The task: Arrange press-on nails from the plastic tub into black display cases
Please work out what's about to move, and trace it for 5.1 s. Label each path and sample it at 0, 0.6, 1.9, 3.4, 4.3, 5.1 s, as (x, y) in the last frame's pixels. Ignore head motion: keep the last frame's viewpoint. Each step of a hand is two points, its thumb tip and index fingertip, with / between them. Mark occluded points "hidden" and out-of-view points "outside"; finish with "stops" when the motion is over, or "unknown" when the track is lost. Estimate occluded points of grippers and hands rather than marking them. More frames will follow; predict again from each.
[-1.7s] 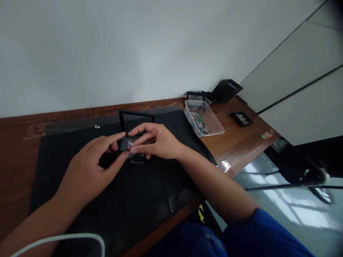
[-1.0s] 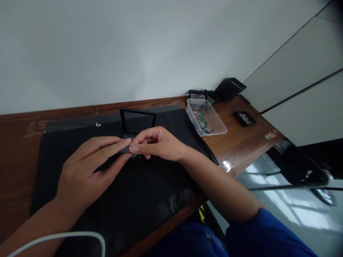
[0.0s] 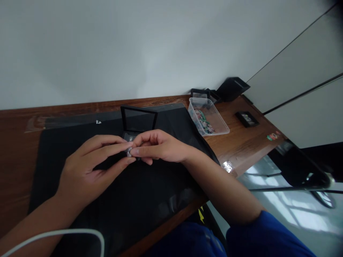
silver glitter press-on nail: (129, 151) (127, 148) hidden hidden hidden (115, 147)
left hand: (129, 152)/(135, 146) (127, 149)/(130, 142) (129, 149)/(134, 139) (118, 141)/(119, 140) (118, 142)/(116, 140) (116, 149)/(115, 143)
right hand: (125, 160)/(132, 156) (124, 158)/(129, 145) (127, 151)/(132, 144) (137, 142)/(140, 143) (133, 149)/(136, 148) (134, 147)/(136, 145)

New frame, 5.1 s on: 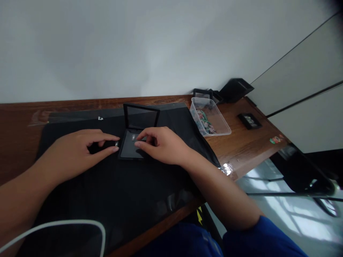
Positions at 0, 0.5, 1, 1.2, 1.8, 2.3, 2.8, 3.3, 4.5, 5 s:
silver glitter press-on nail: (116, 144) (116, 145) (116, 145) (117, 144) (116, 143) (118, 142) (131, 141) (134, 135) stops
left hand: (117, 146)/(116, 140) (116, 148)/(117, 141) (116, 147)/(115, 142) (117, 145)/(116, 142) (117, 146)/(114, 143) (117, 144)/(116, 140) (131, 142)/(133, 136) (134, 137)/(139, 131) (138, 141)/(139, 135) (138, 141)/(137, 134)
right hand: (134, 144)/(136, 142) (136, 144)/(137, 141) (136, 144)/(138, 140) (136, 144)/(138, 140) (137, 146)/(138, 143) (136, 146)/(138, 142) (134, 145)/(136, 141) (131, 132)/(141, 141) (137, 127)/(143, 133) (159, 104)/(163, 119)

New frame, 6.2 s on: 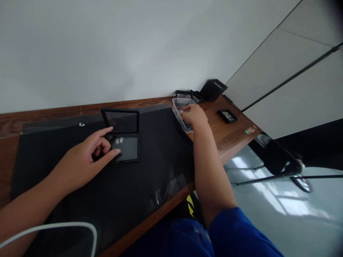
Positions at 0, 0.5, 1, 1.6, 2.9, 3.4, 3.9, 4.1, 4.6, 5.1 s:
small pink press-on nail: hidden hidden hidden hidden hidden (170, 109) (161, 111) (154, 117) (140, 142) (134, 152)
left hand: (117, 149)/(113, 130) (118, 153)/(115, 132) (117, 151)/(116, 136) (117, 152)/(118, 140) (118, 153)/(119, 144) (118, 153)/(119, 144) (118, 153)/(120, 143) (118, 153)/(119, 142) (118, 153)/(120, 143) (119, 153)/(117, 148)

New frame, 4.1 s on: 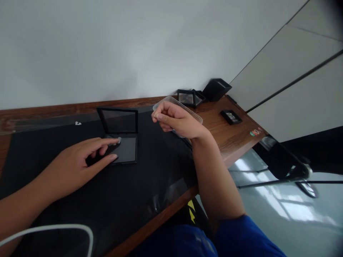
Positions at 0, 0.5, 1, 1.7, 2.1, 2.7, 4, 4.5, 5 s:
small pink press-on nail: (154, 116) (138, 143) (131, 154) (127, 142) (121, 139) hidden hidden (113, 154) (113, 155)
left hand: (115, 154)/(117, 143) (115, 154)/(118, 144) (115, 154)/(115, 148) (114, 155)/(117, 140) (109, 150)/(112, 140) (111, 157)/(120, 154) (113, 156)/(115, 158) (111, 155)/(112, 163) (112, 155)/(114, 160)
right hand: (152, 114)/(158, 116) (137, 142)/(138, 141) (129, 154)/(126, 145) (126, 145)/(124, 138) (120, 139)/(117, 141) (111, 161)/(111, 161) (110, 157)/(113, 155) (109, 159)/(111, 154) (108, 163)/(109, 156)

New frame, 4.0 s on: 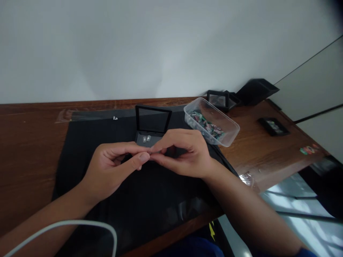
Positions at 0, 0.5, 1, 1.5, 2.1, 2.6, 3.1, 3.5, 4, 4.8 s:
small pink press-on nail: hidden (149, 154) (150, 155) (148, 155) (147, 153) (149, 157) (151, 150) (156, 136) (153, 138) (153, 140)
left hand: (148, 156)/(150, 158) (146, 154)/(146, 162) (147, 154)/(149, 160) (146, 154)/(150, 159) (144, 151)/(141, 164) (147, 153)/(146, 164) (143, 147)/(145, 159) (136, 137)/(137, 148) (143, 143)/(144, 136) (143, 143)/(143, 137)
right hand: (148, 157)/(151, 155) (147, 160)/(149, 154) (147, 164)/(147, 156) (149, 159)/(145, 155) (151, 155)/(145, 153) (148, 161)/(145, 156) (150, 153)/(148, 148) (158, 139)/(156, 137) (154, 141)/(152, 139) (210, 101)/(206, 100)

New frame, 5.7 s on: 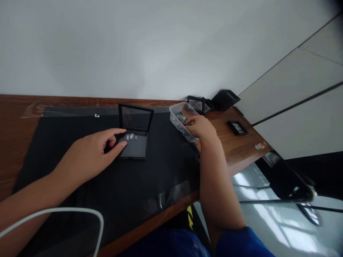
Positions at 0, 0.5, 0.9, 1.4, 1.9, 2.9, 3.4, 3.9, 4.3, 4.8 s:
long mauve press-on nail: hidden hidden hidden hidden hidden (181, 111) (142, 129) (143, 140) (143, 139) (138, 146)
right hand: (185, 130)/(184, 126) (186, 121)/(185, 122) (190, 119)/(188, 117) (184, 127)/(181, 121) (181, 127)/(181, 125) (180, 109)/(182, 118) (142, 135)/(147, 137) (142, 138)/(149, 142) (143, 144)/(143, 138) (142, 145)/(146, 144)

